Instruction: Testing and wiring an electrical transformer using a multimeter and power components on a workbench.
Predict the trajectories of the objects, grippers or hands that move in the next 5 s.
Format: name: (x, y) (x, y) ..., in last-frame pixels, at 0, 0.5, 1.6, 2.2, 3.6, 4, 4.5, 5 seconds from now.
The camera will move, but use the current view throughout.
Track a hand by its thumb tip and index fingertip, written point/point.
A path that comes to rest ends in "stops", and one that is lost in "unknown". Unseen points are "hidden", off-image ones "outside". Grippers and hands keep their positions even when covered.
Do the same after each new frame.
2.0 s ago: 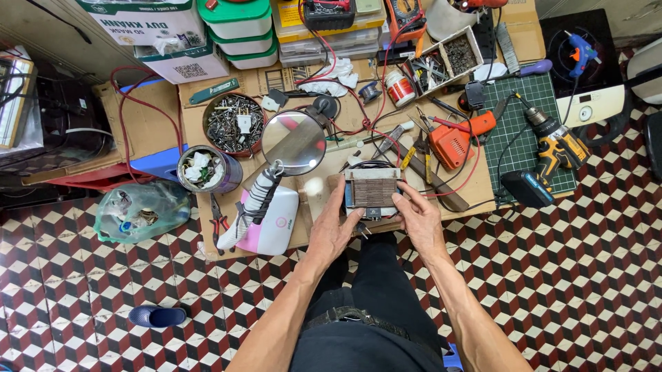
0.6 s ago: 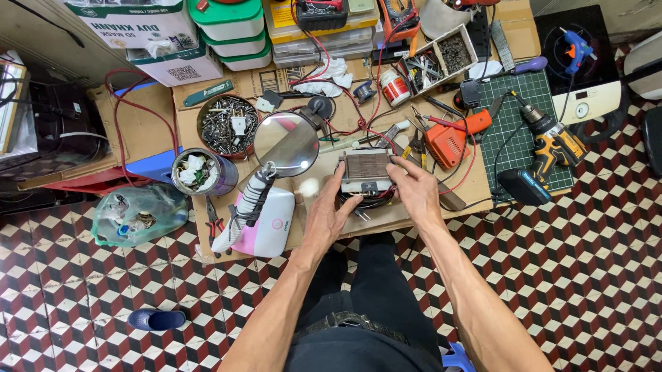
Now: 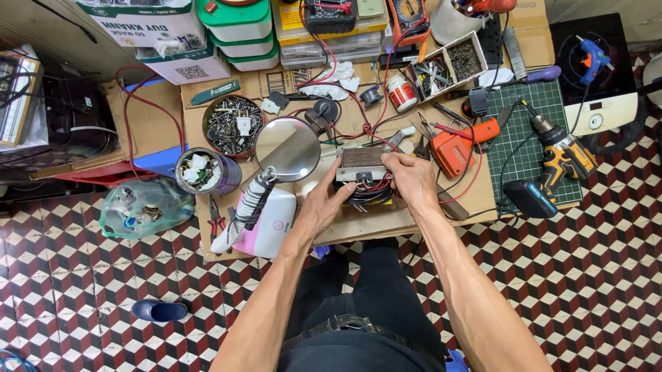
left hand: (355, 186)/(339, 156) (354, 182)/(339, 158) (359, 194)/(342, 166) (364, 200)/(344, 168) (364, 200)/(343, 170) (364, 200)/(342, 170) (374, 204)/(341, 170) (375, 204)/(343, 168)
right hand: (384, 157)/(382, 157) (382, 154)/(381, 157) (388, 166)/(388, 162) (393, 169)/(391, 164) stops

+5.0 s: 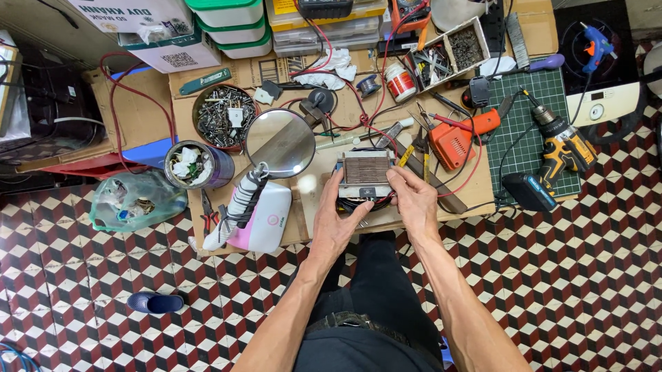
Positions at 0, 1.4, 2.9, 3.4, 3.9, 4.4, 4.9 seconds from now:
metal transformer with coiled wires: (366, 176) (364, 181) (408, 145) (387, 149) (268, 180) (223, 171) (199, 115)
left hand: (372, 207)/(342, 168) (372, 220)/(348, 176) (357, 142)/(367, 146) (337, 144)/(325, 149) (183, 184)/(203, 179) (133, 158)/(140, 170) (30, 30)/(59, 27)
right hand: (391, 174)/(390, 168) (399, 192)/(401, 177) unknown

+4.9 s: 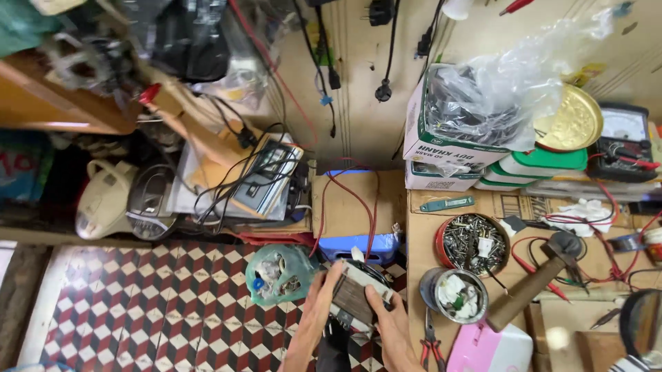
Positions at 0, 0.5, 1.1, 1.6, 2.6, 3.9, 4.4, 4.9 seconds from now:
metal transformer with coiled wires: (358, 298) (325, 247) (334, 255) stops
white power strip with red cord: (349, 194) (349, 194) (349, 194) (349, 183) (416, 198) (415, 286) (369, 328) (445, 332)
left hand: (340, 286)/(344, 264) (305, 212)/(317, 217) (297, 222)/(298, 229) (302, 236)/(301, 243) (309, 268)/(326, 261) (408, 200)/(409, 197) (374, 229)/(376, 232) (442, 254)/(443, 249)
right hand: (371, 290)/(376, 289) (336, 206)/(354, 212) (377, 230)/(373, 216) (373, 198)/(369, 197) (504, 275)/(480, 248) outside unknown

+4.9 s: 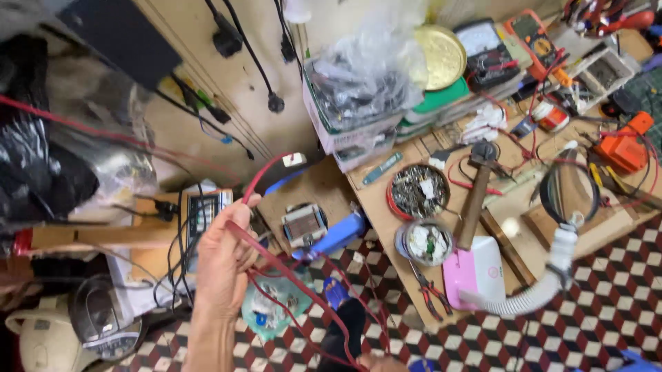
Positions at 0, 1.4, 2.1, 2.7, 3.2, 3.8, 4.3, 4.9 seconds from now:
white power strip with red cord: (279, 258) (547, 208) (553, 160) (500, 87) (472, 59) (441, 44) (385, 76) (403, 84)
left hand: (241, 215)/(256, 203) (311, 316)/(312, 304) (301, 220)/(298, 204) (310, 212)/(310, 201) (448, 118)/(432, 101) (468, 28)/(460, 18) (401, 74)/(382, 62) (359, 101)/(347, 94)

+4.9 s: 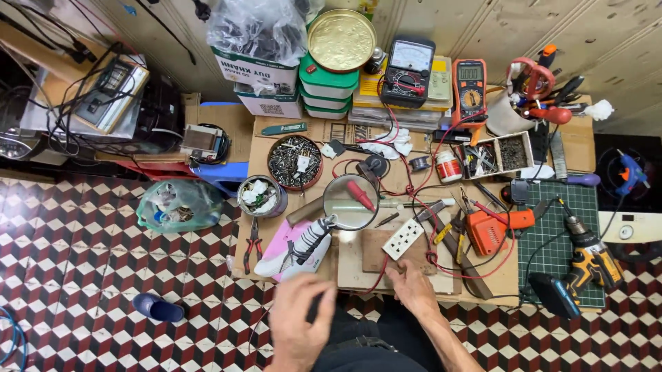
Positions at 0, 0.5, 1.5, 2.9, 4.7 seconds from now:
magnifying lamp with pink and white base: (313, 238) (302, 242) outside hidden hidden
left hand: (336, 288)/(329, 279) (299, 268)/(282, 260) outside unknown
right hand: (389, 270)/(400, 266) (366, 305)/(368, 307) outside outside outside/(128, 349)

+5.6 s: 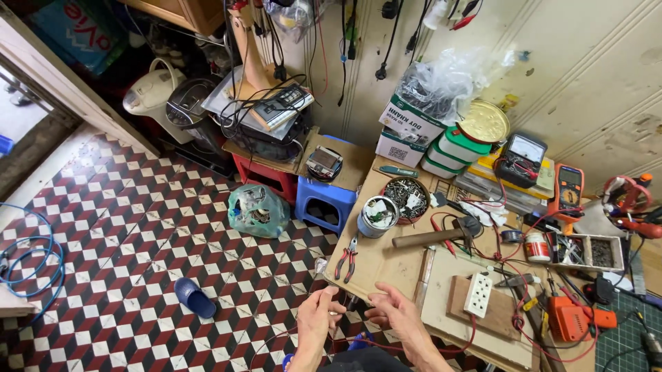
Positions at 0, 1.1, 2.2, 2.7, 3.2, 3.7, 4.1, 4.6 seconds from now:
black power cable: (264, 105) (264, 105) (293, 64) (297, 74) (272, 31) (338, 56) (329, 113) (352, 156)
left hand: (328, 291)/(337, 294) (338, 241)/(332, 254) (293, 80)/(290, 58) (299, 88)/(295, 80) (278, 44)/(277, 47) (307, 37)/(312, 63) (257, 59)/(271, 70) (275, 104)/(278, 117)
right hand: (376, 295)/(377, 286) (376, 261)/(374, 257) unknown

